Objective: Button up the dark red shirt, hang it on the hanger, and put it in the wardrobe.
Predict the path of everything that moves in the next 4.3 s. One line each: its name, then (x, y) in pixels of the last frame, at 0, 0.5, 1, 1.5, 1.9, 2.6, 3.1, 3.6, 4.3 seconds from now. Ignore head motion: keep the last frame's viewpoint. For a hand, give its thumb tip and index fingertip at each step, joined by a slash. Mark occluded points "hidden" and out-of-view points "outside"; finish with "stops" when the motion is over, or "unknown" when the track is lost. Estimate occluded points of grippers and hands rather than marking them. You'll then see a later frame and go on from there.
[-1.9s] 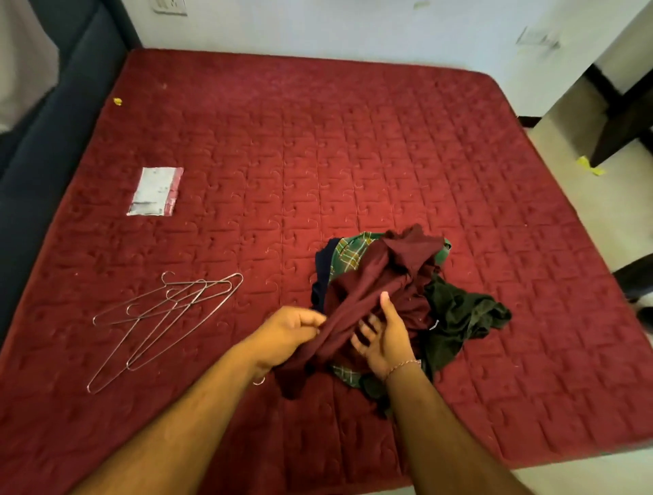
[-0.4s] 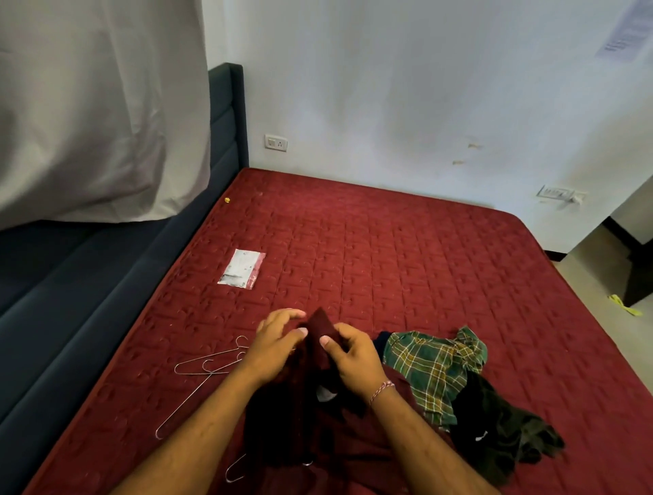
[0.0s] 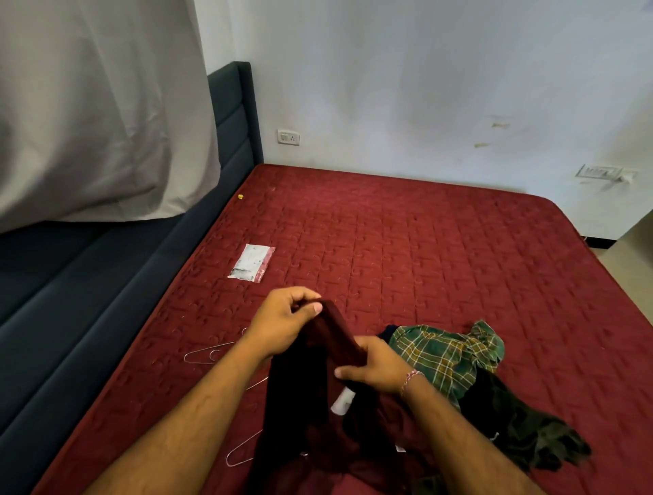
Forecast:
dark red shirt: (326, 418) (322, 383) (299, 363) (258, 383) (257, 415) (276, 446) (292, 473) (293, 462) (296, 447)
left hand: (316, 307)/(322, 304) (239, 300)/(237, 278) (103, 244)/(95, 246) (26, 235)/(31, 240) outside (90, 248)/(108, 243) (263, 420)/(270, 415) (268, 466)/(267, 466) (277, 452)/(278, 455)
right hand: (336, 370)/(341, 363) (391, 330)/(395, 332) (410, 286)/(410, 299) (388, 287)/(395, 294) (435, 334)/(446, 351) (442, 342)/(441, 342) (320, 453)/(317, 461) (304, 479)/(304, 492) (297, 461)/(294, 468)

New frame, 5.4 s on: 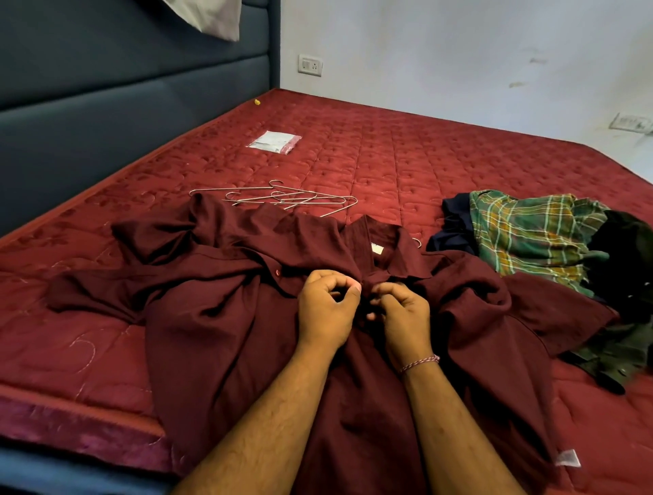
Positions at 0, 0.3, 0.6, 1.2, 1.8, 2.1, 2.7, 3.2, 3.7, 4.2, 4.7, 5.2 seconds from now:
dark red shirt: (337, 332) (334, 333) (334, 338) (340, 340) (336, 338) (336, 342) (337, 342) (341, 343) (343, 338) (341, 352) (345, 350) (346, 345)
left hand: (354, 286)/(358, 286) (353, 288)/(357, 289) (356, 290)/(361, 291) (363, 288)/(366, 296) (360, 294)/(362, 298) (360, 287)/(361, 292) (362, 286)/(363, 289) (299, 285)/(309, 281) (327, 303)/(330, 297) (303, 331)/(302, 329) (319, 331)/(316, 339) (344, 344)/(343, 347)
right hand: (379, 301)/(369, 294) (375, 294)/(371, 299) (371, 293)/(373, 303) (365, 294)/(368, 297) (371, 297)/(370, 298) (372, 300)/(370, 301) (374, 291)/(374, 291) (378, 323)/(372, 312) (385, 332)/(388, 329) (394, 404)/(399, 378) (375, 348)/(373, 354) (353, 350)/(361, 348)

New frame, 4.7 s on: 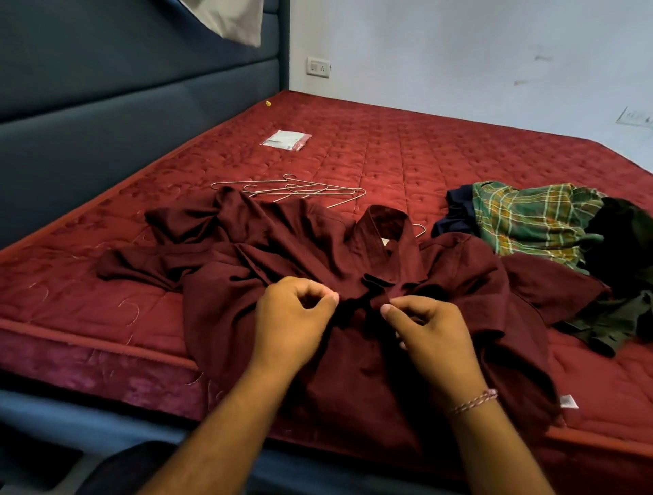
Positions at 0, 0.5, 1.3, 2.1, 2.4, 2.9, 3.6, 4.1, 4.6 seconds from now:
dark red shirt: (357, 311) (358, 307) (357, 306) (357, 305) (358, 309) (359, 307) (358, 314) (360, 293) (367, 255)
left hand: (335, 296)/(332, 301) (356, 307)/(356, 308) (350, 288)/(356, 293) (347, 292)/(351, 293) (346, 293)/(347, 293) (347, 292)/(350, 296) (314, 308)/(319, 301) (311, 202)/(322, 201) (348, 185)/(354, 183)
right hand: (384, 309)/(382, 314) (364, 313)/(372, 308) (364, 300)/(368, 298) (359, 300)/(360, 300) (355, 301)/(357, 301) (357, 298)/(360, 302) (363, 343)/(362, 332) (437, 238)/(449, 240) (381, 199)/(389, 212)

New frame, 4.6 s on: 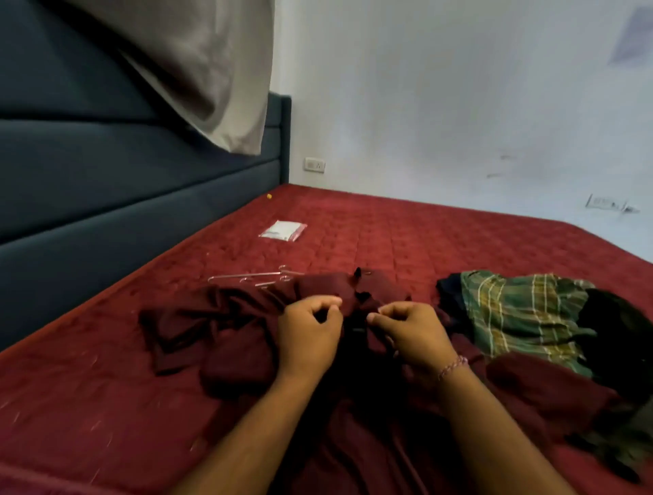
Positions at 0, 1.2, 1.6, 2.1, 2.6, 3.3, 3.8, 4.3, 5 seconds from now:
dark red shirt: (357, 367) (358, 404) (356, 411) (357, 412) (356, 409) (353, 412) (355, 414) (353, 417) (361, 428)
left hand: (336, 295)/(342, 293) (350, 399)/(348, 398) (344, 399)/(345, 402) (341, 403)/(349, 407) (342, 399)/(345, 408) (343, 403)/(341, 406) (346, 406)/(348, 409) (345, 404)/(349, 406) (348, 450)/(346, 434)
right hand: (369, 308)/(377, 322) (375, 407)/(362, 400) (356, 407)/(356, 398) (350, 411)/(346, 401) (345, 414)/(346, 398) (352, 409)/(356, 411) (354, 413)/(362, 420) (360, 416)/(363, 418) (398, 455)/(400, 447)

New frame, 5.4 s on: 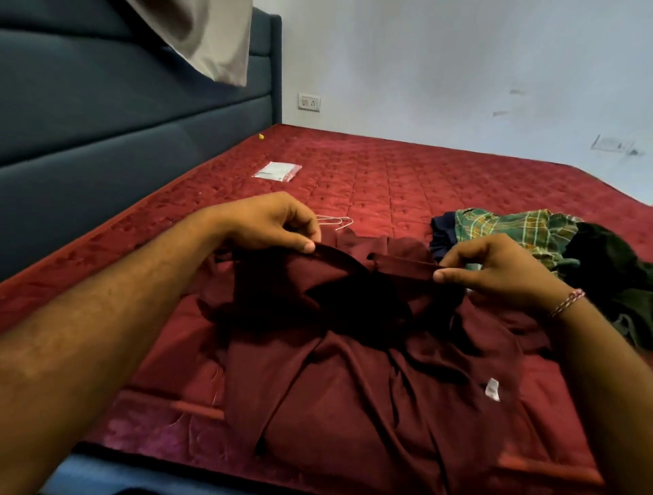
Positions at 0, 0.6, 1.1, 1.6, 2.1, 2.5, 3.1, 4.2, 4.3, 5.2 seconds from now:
dark red shirt: (362, 342) (364, 306) (354, 323) (351, 323) (349, 324) (346, 325) (348, 325) (348, 327) stops
left hand: (315, 252)/(317, 250) (338, 207)/(355, 197) (352, 310)/(353, 306) (343, 314)/(343, 304) (342, 313)/(342, 315) (342, 315)/(341, 321) (338, 314)/(338, 319) (338, 313)/(340, 316) (340, 316)/(341, 318) (342, 322)/(345, 321)
right hand: (435, 279)/(438, 278) (392, 222)/(395, 227) (356, 311)/(358, 316) (353, 315)/(358, 316) (352, 317)/(353, 312) (361, 317)/(350, 312) (349, 319)/(349, 314) (345, 321)/(347, 322) (348, 322)/(349, 321) (351, 328)/(354, 333)

